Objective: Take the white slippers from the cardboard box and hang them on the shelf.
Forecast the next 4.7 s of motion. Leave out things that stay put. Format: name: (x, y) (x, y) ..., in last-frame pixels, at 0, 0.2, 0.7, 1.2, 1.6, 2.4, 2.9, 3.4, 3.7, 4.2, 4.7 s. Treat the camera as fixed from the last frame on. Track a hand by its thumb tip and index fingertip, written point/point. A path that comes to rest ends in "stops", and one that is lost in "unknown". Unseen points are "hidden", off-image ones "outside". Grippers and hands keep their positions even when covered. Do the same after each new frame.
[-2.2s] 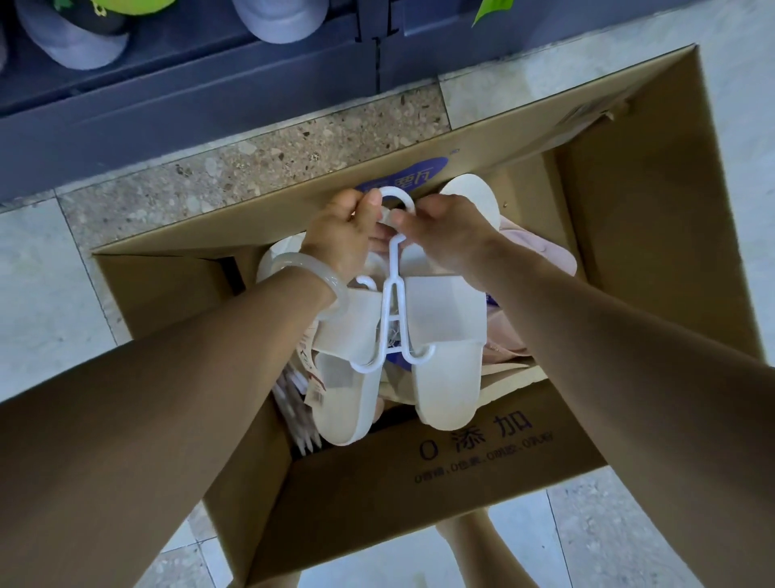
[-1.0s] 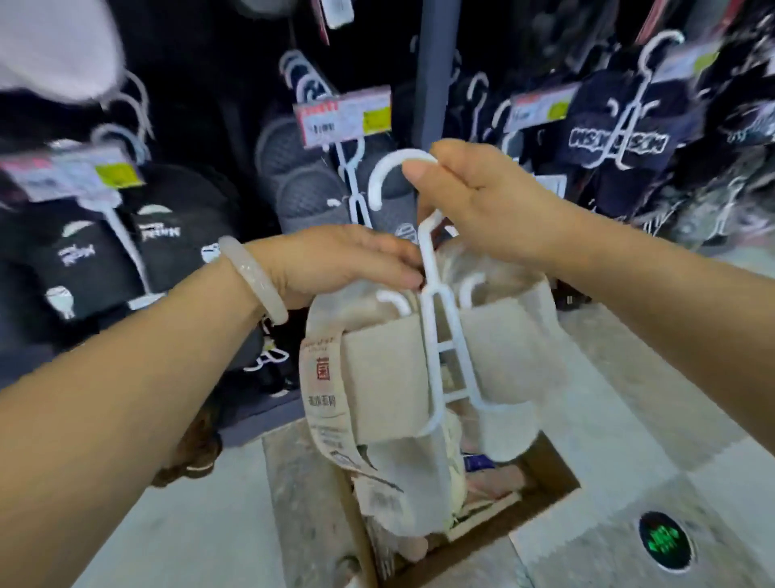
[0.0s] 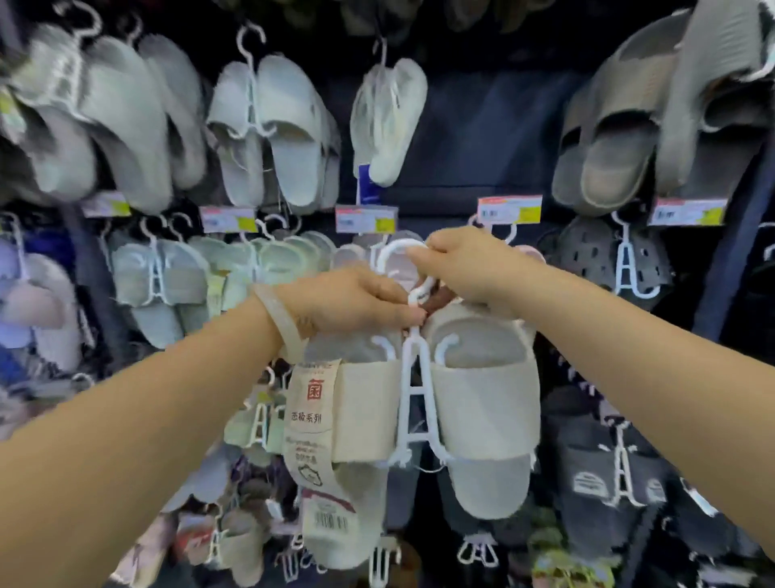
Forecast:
white slide slippers on a hanger: (414, 418) (268, 373) (183, 265) (224, 153) (207, 113) (244, 135) (228, 129) (235, 129) (230, 127) (211, 128) (200, 126)
left hand: (428, 317)/(414, 332) (295, 285)/(274, 298) (199, 189)/(207, 202) (173, 58)/(181, 83) (176, 16)/(177, 41) (229, 84)/(210, 51) (225, 114)/(223, 66) (236, 124)/(228, 73) (231, 126)/(221, 65) (224, 134)/(204, 55) (216, 147)/(196, 70)
right hand: (408, 238)/(432, 271) (272, 213)/(292, 245) (186, 151)/(210, 182) (212, 10)/(223, 46) outside/(206, 3) (237, 19)/(254, 33) (243, 136)/(236, 64) (256, 136)/(248, 71) (252, 145)/(244, 67) (244, 150)/(240, 68) (235, 149)/(236, 70)

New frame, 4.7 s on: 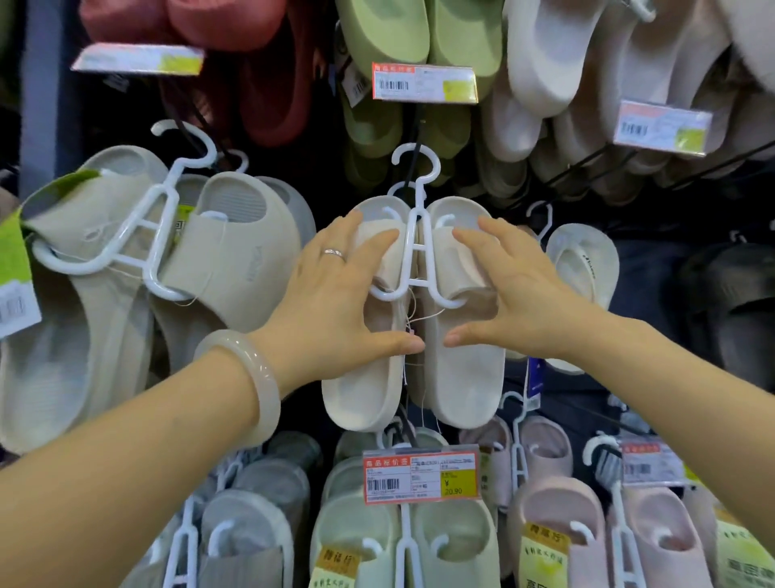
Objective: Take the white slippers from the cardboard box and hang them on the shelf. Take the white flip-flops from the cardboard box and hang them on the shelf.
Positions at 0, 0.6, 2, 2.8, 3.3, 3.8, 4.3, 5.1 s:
white slide slippers on a hanger: (414, 309) (480, 317) hidden hidden hidden hidden hidden hidden
left hand: (424, 342)/(399, 221) outside/(762, 349) outside unknown
right hand: (438, 340)/(447, 224) (774, 497)/(721, 331) outside unknown

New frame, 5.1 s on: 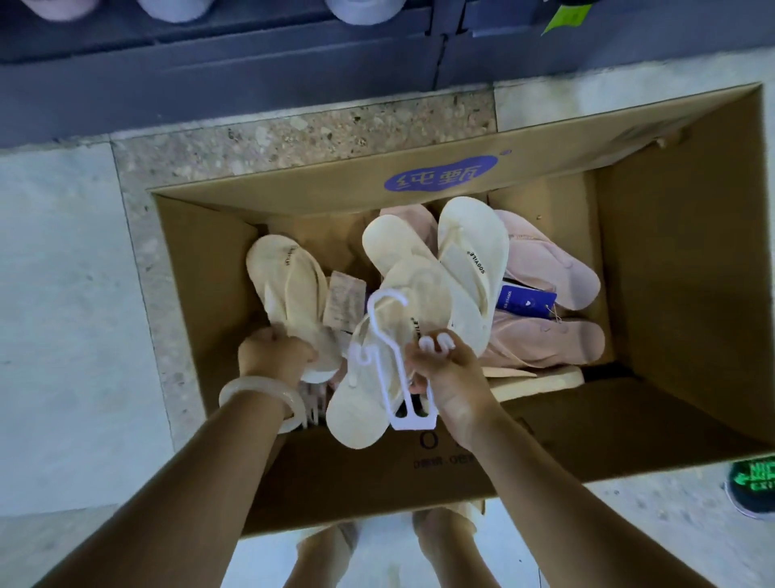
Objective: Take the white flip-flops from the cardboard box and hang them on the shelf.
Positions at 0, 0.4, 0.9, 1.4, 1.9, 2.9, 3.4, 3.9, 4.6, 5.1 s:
pair of white flip-flops: (345, 327) (427, 313) (444, 312) (444, 308) (445, 310) (442, 309) (444, 309) (445, 309) (448, 312) (440, 311)
translucent white plastic hanger: (400, 361) (497, 314) (488, 312) (448, 298) (444, 291) (437, 287) (432, 282) (436, 274) (444, 272) (429, 286)
left hand: (312, 350)/(285, 334) (385, 404)/(378, 360) (404, 301)/(369, 257) (391, 260)/(401, 271) (391, 263)/(400, 257) (413, 254)/(413, 282) (407, 268)/(414, 276) (401, 261)/(403, 266) (450, 239)/(418, 223) (415, 244)/(418, 252)
right hand: (401, 348)/(423, 356) (500, 279)/(510, 308) (501, 296)/(498, 305) (455, 275)/(451, 291) (457, 268)/(452, 278) (457, 271)/(459, 286) (452, 272)/(463, 289) (451, 259)/(448, 270) (496, 259)/(495, 243) (492, 257)/(485, 258)

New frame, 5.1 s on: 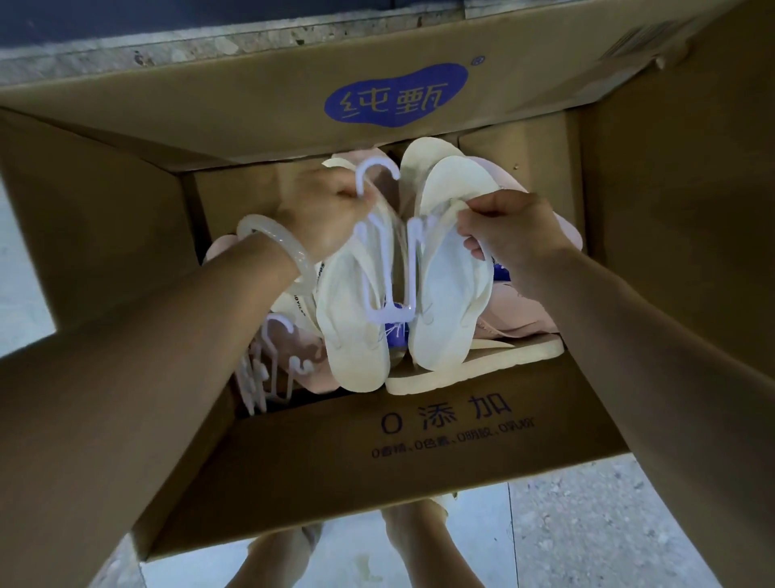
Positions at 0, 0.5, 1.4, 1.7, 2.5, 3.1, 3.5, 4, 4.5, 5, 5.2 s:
pair of white flip-flops: (402, 273) (406, 271) (390, 143) hidden hidden hidden hidden hidden hidden hidden hidden
translucent white plastic hanger: (387, 242) (399, 263) hidden hidden hidden hidden hidden hidden hidden hidden hidden
left hand: (369, 189)/(373, 201) (392, 205)/(395, 218) unknown
right hand: (463, 204)/(453, 206) (458, 209)/(450, 216) outside/(520, 38) unknown

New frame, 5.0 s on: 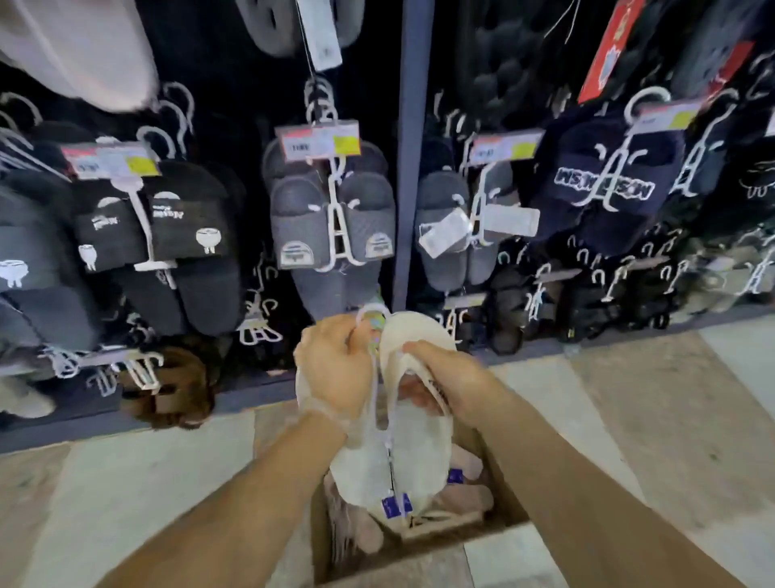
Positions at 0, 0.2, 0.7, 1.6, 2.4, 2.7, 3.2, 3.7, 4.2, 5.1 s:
pair of white flip-flops: (381, 412) (378, 441) (391, 472) (387, 472) (386, 473) (384, 474) (382, 474) (382, 474) (383, 473) (378, 481)
translucent white plastic hanger: (378, 370) (376, 416) (389, 460) (380, 456) stops
left hand: (368, 317)/(357, 349) (371, 381)/(369, 400) (381, 431)/(383, 443) (373, 428)/(377, 432) (374, 429)/(374, 441) (376, 430)/(374, 442) (376, 427)/(375, 438) (376, 425)/(373, 439) (378, 422)/(377, 436) (382, 428)/(381, 434)
right hand: (401, 347)/(398, 377) (391, 401)/(395, 411) (398, 445)/(399, 448) (390, 446)/(389, 452) (388, 451)/(386, 451) (391, 461)/(402, 444) (390, 450)/(393, 438) (394, 448)/(396, 439) (401, 449)/(399, 440) (394, 462)/(401, 440)

